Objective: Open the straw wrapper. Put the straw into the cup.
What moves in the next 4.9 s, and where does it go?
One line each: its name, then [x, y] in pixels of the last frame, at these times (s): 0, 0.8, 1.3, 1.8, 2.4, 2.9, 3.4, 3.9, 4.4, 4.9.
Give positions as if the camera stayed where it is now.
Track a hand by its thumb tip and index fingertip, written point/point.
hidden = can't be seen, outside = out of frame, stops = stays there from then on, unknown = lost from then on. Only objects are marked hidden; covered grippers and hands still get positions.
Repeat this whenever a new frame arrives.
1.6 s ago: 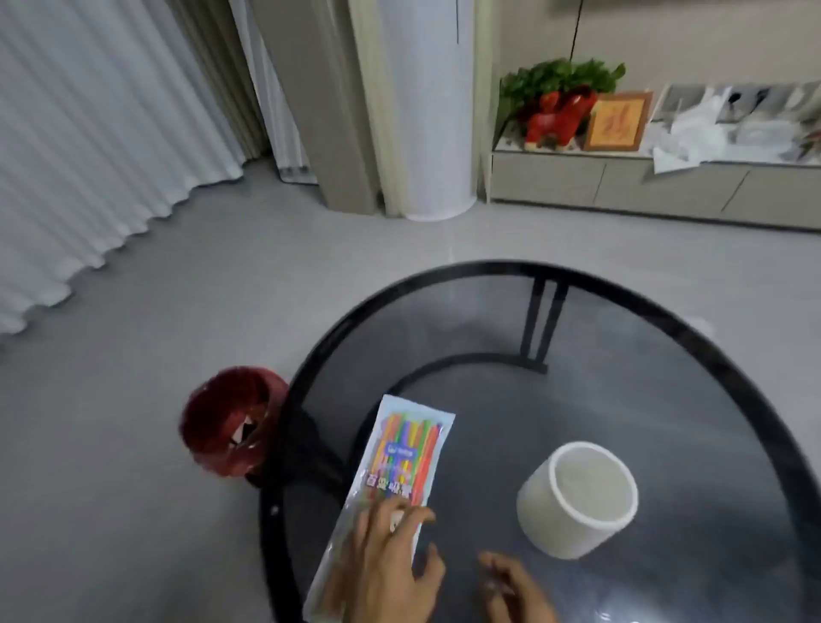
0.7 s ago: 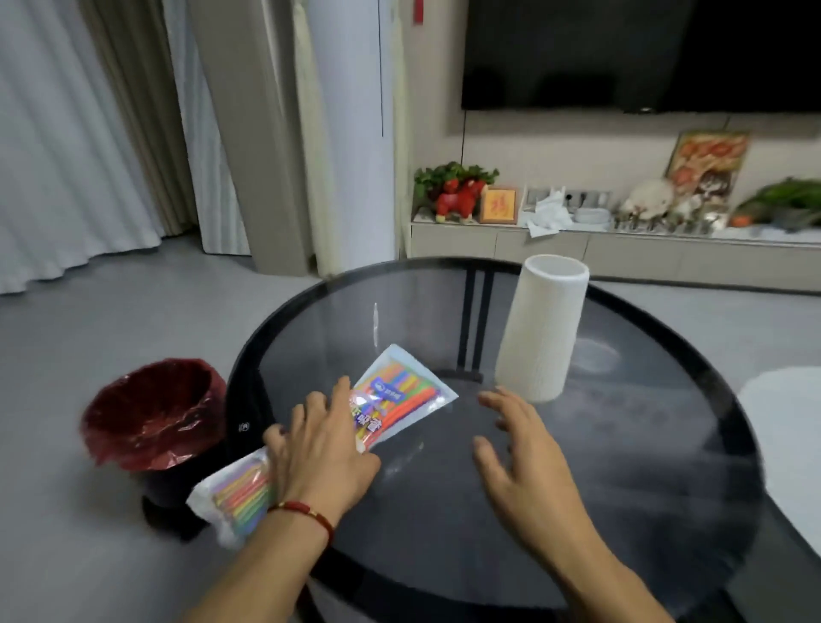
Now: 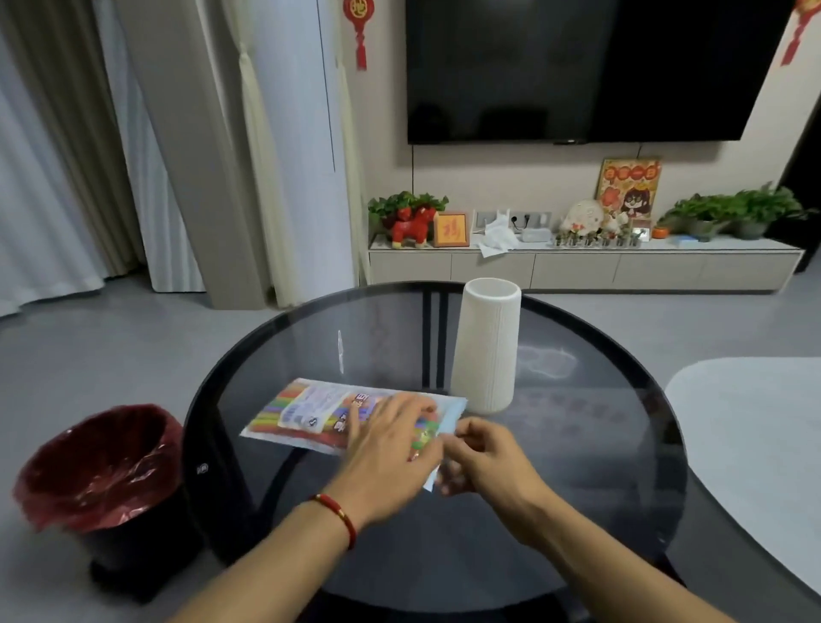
plastic packet of colorful straws: [353, 420] [352, 412] [342, 423] [350, 425] [351, 437] [326, 436] [325, 446] [322, 453] [300, 459] [272, 466]
bunch of green, purple and orange straws: hidden hidden hidden hidden hidden hidden [446, 433] [446, 442] [447, 432] [462, 422]
left hand: [439, 435]/[437, 404] [424, 423]/[415, 421] [422, 451]/[415, 458] [415, 423]/[412, 419] [430, 529]/[434, 402] [406, 475]/[404, 404] [411, 482]/[412, 404] [414, 481]/[406, 399] [397, 485]/[409, 401] [423, 445]/[412, 440]
right hand: [443, 437]/[440, 448] [421, 420]/[413, 417] [429, 448]/[434, 454] [436, 454]/[451, 462] [437, 431]/[433, 418] [441, 418]/[438, 424] [455, 436]/[448, 429] [449, 445]/[443, 445] [468, 423]/[467, 420] [498, 404]/[502, 397]

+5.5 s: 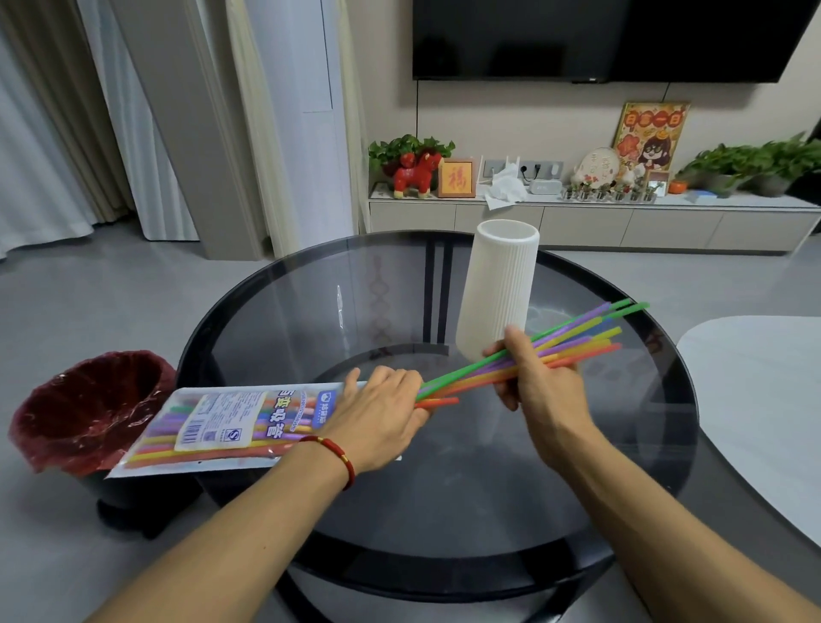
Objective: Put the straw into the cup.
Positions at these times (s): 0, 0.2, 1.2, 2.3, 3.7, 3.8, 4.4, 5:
plastic packet of colorful straws: [263, 425] [255, 426] [274, 430] [273, 429] [261, 384] [262, 395] [276, 419] [272, 420]
bunch of green, purple and orange straws: [520, 361] [583, 342] [608, 338] [517, 214] [520, 220] stops
bunch of red, orange and yellow straws: hidden hidden hidden hidden [429, 429] [430, 418] [442, 398] [481, 389]
left hand: [428, 401]/[415, 402] [424, 418]/[415, 413] [438, 420]/[447, 397] [429, 398]/[427, 363] [374, 427]/[410, 348] [370, 434]/[407, 349] [365, 439]/[396, 351] [432, 401]/[425, 398]
right hand: [508, 330]/[487, 358] [573, 305]/[553, 336] [576, 327]/[563, 348] [499, 193]/[523, 189] [422, 405]/[410, 414] [429, 402]/[422, 406] [462, 390]/[464, 389] [534, 367]/[523, 346]

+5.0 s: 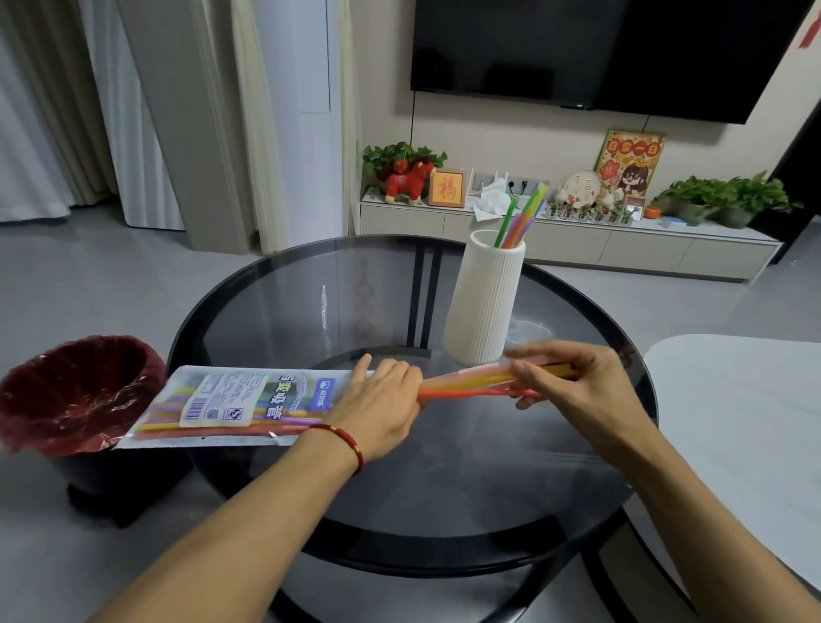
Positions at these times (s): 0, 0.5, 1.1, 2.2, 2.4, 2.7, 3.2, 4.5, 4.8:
plastic packet of colorful straws: [267, 405] [266, 422] [259, 422] [271, 423] [270, 421] [270, 422] [268, 422] [286, 363] [291, 401]
bunch of red, orange and yellow straws: [468, 382] [495, 356] [543, 302] [664, 210] [610, 160] [533, 191] [512, 229] stops
bunch of teal, purple and yellow straws: hidden hidden hidden hidden hidden hidden hidden [433, 427] [434, 396]
left hand: [420, 393]/[413, 391] [432, 388]/[424, 395] [423, 426]/[421, 393] [415, 379]/[426, 347] [414, 378]/[425, 347] [410, 378]/[422, 344] [409, 377]/[416, 337] [366, 423]/[425, 350] [357, 437]/[414, 349]
right hand: [517, 363]/[508, 345] [473, 388]/[457, 374] [510, 321]/[516, 347] [555, 200]/[552, 215] [527, 196]/[521, 212] [485, 184]/[509, 211] [519, 172]/[518, 184] [423, 404]/[405, 416] [445, 379]/[443, 391]

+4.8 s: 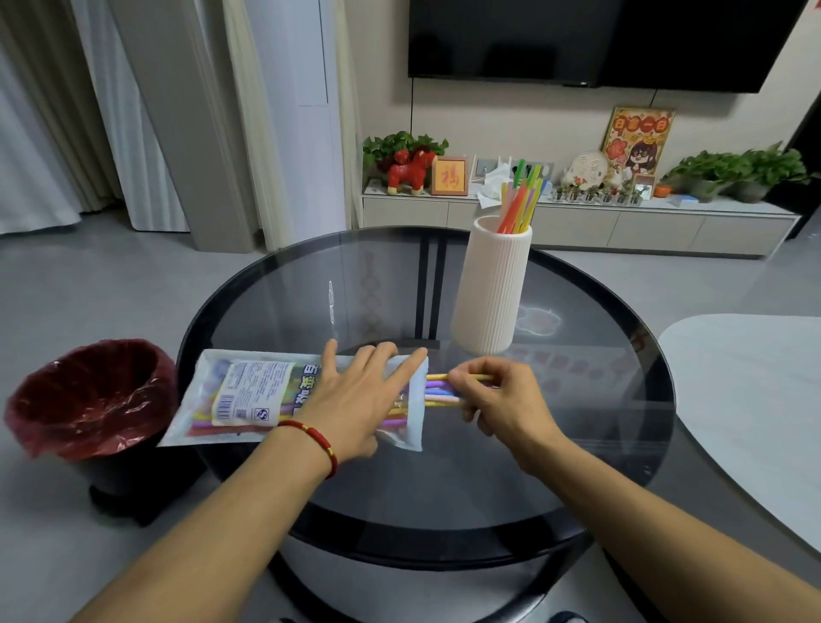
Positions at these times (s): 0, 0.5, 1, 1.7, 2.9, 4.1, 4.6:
plastic packet of colorful straws: [299, 398] [286, 407] [279, 410] stops
bunch of teal, purple and yellow straws: [443, 388] [454, 389] [488, 367] [588, 298] [672, 226] [516, 202] [500, 218]
left hand: [367, 431]/[421, 341] [443, 403]/[430, 381] [427, 393]/[417, 390] [423, 412]/[419, 410] [433, 378]/[435, 362] [431, 368]/[428, 354] [429, 368]/[426, 355]
right hand: [453, 371]/[451, 383] [467, 353]/[477, 375] [547, 309]/[540, 333] [558, 291]/[546, 321] [614, 210]/[609, 225] [524, 144]/[557, 85] [501, 173]/[495, 161]

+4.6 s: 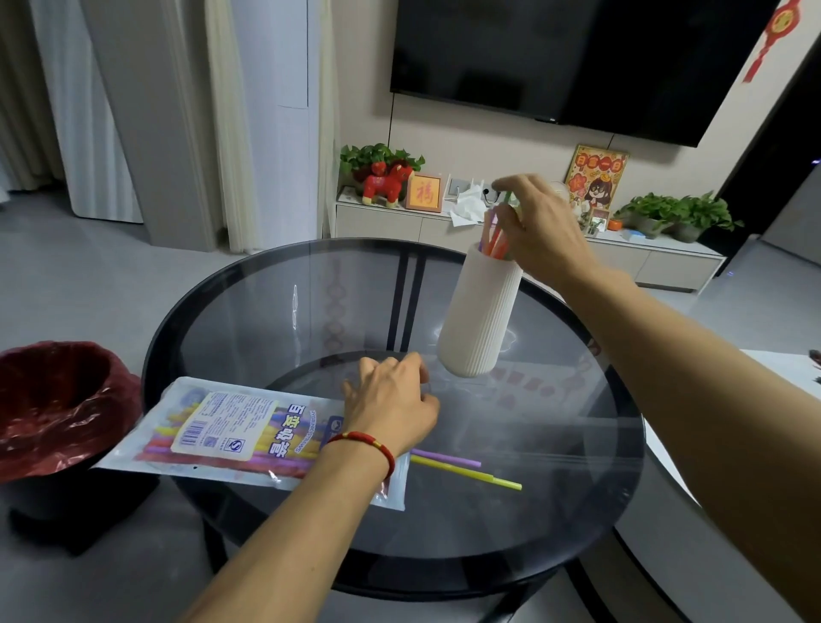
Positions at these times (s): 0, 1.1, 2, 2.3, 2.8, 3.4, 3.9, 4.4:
plastic packet of colorful straws: [263, 435] [291, 417] [290, 402] [277, 419] [285, 427] [278, 432] stops
bunch of yellow, purple and blue straws: hidden [446, 411] [443, 408] [454, 397] [510, 377] [542, 342] [532, 323] [550, 328]
left hand: [427, 389]/[422, 376] [418, 458]/[411, 371] [392, 465]/[416, 359] [384, 480]/[414, 375] [446, 405]/[436, 402] [450, 436]/[437, 414] [442, 443]/[438, 413] [444, 445]/[439, 419]
right hand: [506, 202]/[499, 189] [487, 392]/[480, 425] [460, 406]/[460, 405] [514, 385]/[518, 384] [516, 368]/[497, 360] [526, 327]/[530, 348] [500, 321]/[499, 349] [523, 351]/[518, 370]

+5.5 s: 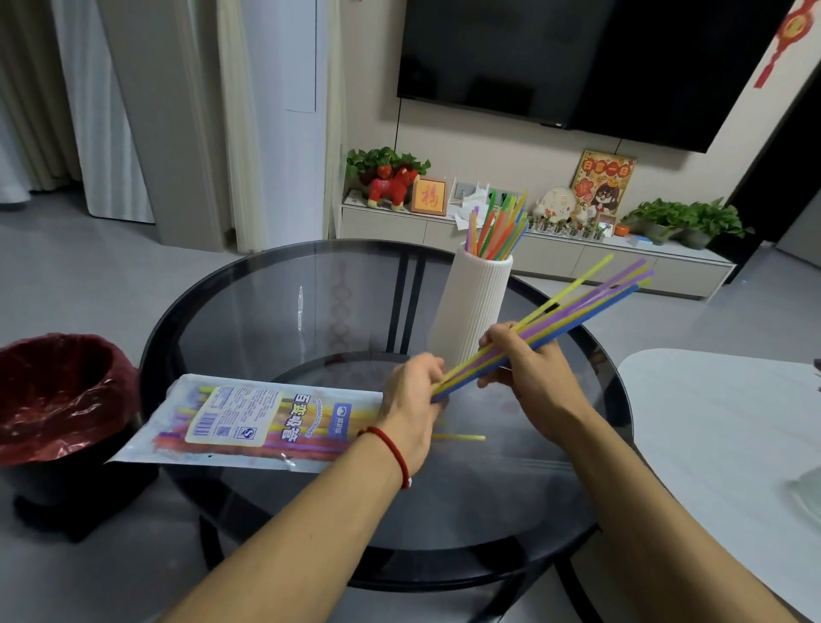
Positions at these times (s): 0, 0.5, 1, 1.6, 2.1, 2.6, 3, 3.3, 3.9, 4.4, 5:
plastic packet of colorful straws: [267, 424] [267, 424] [267, 424] [267, 424] [267, 424] [267, 424] [272, 427] [289, 396] [268, 412] [291, 380] [269, 412]
bunch of yellow, purple and blue straws: [536, 330] [533, 319] [578, 171] [491, 242] stops
bunch of mostly yellow straws: [452, 437] [452, 437] [452, 437] [452, 437] [452, 437] [452, 437] [452, 437] [449, 423] [435, 404] [450, 421] [440, 408]
left hand: [444, 373]/[454, 370] [409, 344]/[449, 353] [389, 333]/[418, 339] [384, 335]/[415, 345] [395, 338]/[416, 346] [419, 387]/[418, 366] [383, 483]/[395, 378] [377, 446]/[421, 366] [340, 452]/[391, 356] [360, 419]/[426, 356] [365, 465]/[394, 363]
right hand: [487, 333]/[481, 348] [471, 323]/[457, 342] [526, 196]/[513, 216] [493, 171]/[526, 155] [493, 203]/[502, 195] [521, 227]/[510, 218] [457, 404]/[453, 411] [446, 396]/[432, 416] [467, 405]/[460, 401] [458, 389]/[446, 402] [495, 394]/[490, 387]

